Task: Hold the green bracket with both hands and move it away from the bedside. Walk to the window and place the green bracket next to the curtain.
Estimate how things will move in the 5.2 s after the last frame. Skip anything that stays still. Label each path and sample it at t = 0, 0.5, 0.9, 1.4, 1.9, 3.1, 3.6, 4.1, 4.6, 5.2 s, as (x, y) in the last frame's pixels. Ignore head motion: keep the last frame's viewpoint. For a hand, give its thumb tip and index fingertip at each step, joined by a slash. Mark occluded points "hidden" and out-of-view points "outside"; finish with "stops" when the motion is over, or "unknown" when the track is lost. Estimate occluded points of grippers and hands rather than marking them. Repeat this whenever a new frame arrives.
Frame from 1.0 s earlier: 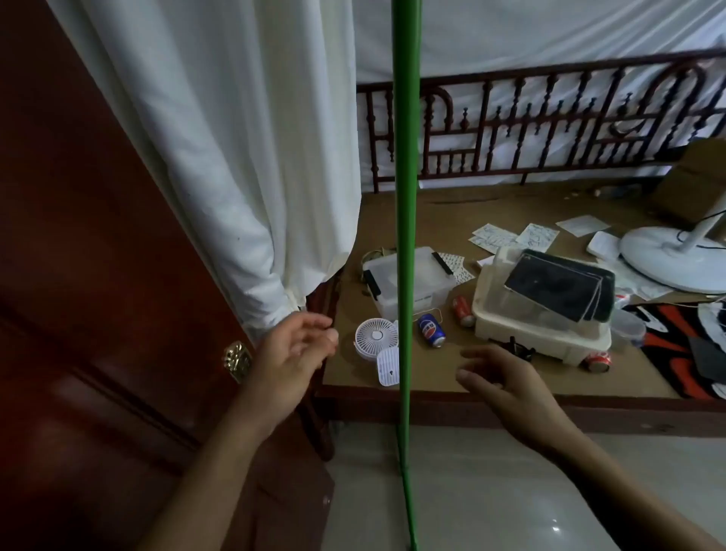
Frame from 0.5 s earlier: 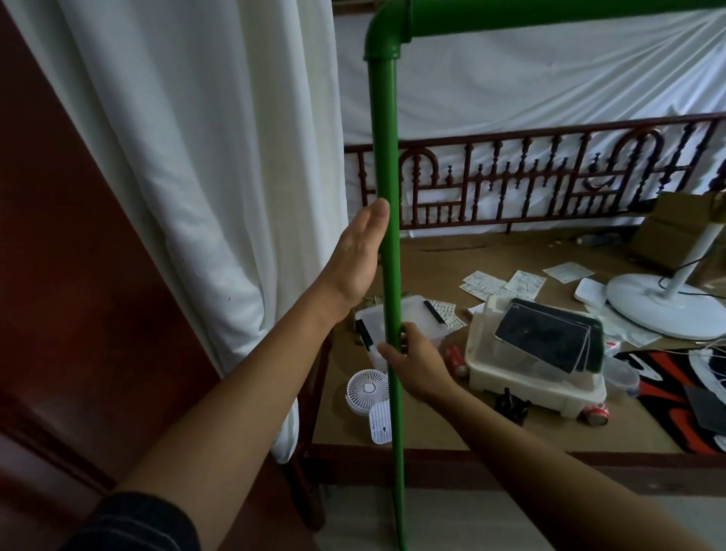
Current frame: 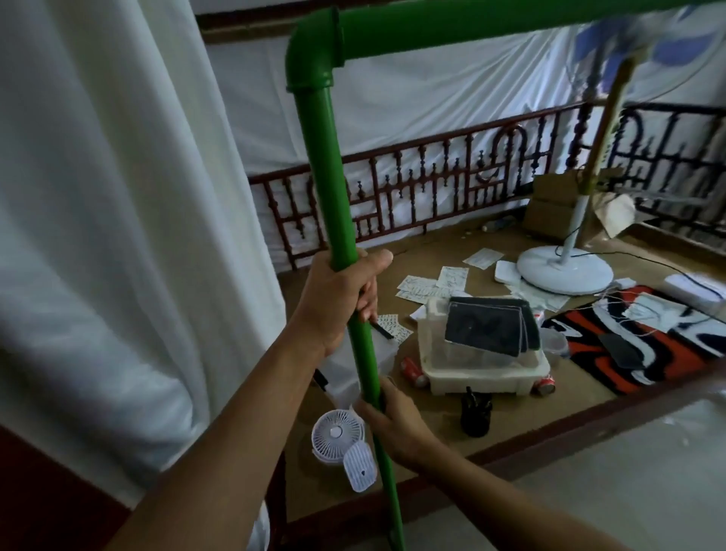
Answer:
green pipe rack (bracket): (340, 233) (529, 189) outside outside outside outside hidden hidden hidden outside
left hand: (391, 256)/(368, 287) (569, 213)/(552, 238) outside outside outside outside unknown
right hand: (353, 399)/(356, 399) (474, 354)/(482, 361) (632, 344)/(637, 360) outside outside outside outside unknown

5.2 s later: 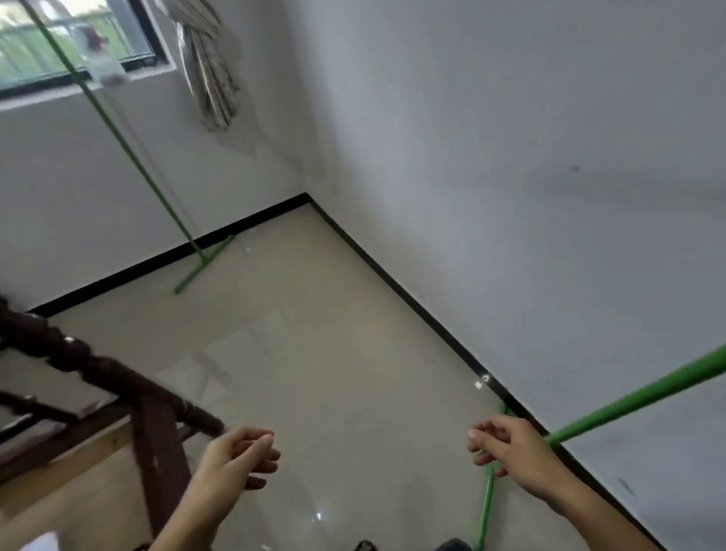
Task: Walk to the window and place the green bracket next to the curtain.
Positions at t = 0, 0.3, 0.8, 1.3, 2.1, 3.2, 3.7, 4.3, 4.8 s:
green pipe rack (bracket): (635, 400) (635, 400) (635, 400) (635, 400) (635, 400) outside outside outside outside
left hand: (267, 445)/(273, 446) (164, 460)/(170, 461) (130, 282)/(136, 281) (60, 218)/(66, 217) (0, 139)/(4, 137) outside/(50, 3) outside outside outside
right hand: (470, 437)/(471, 443) (375, 373)/(373, 376) (266, 231)/(266, 234) (169, 180)/(168, 181) (99, 121)/(96, 120) (97, 91)/(110, 99) (149, 74)/(159, 79) (214, 69)/(219, 72) (232, 58)/(240, 62)

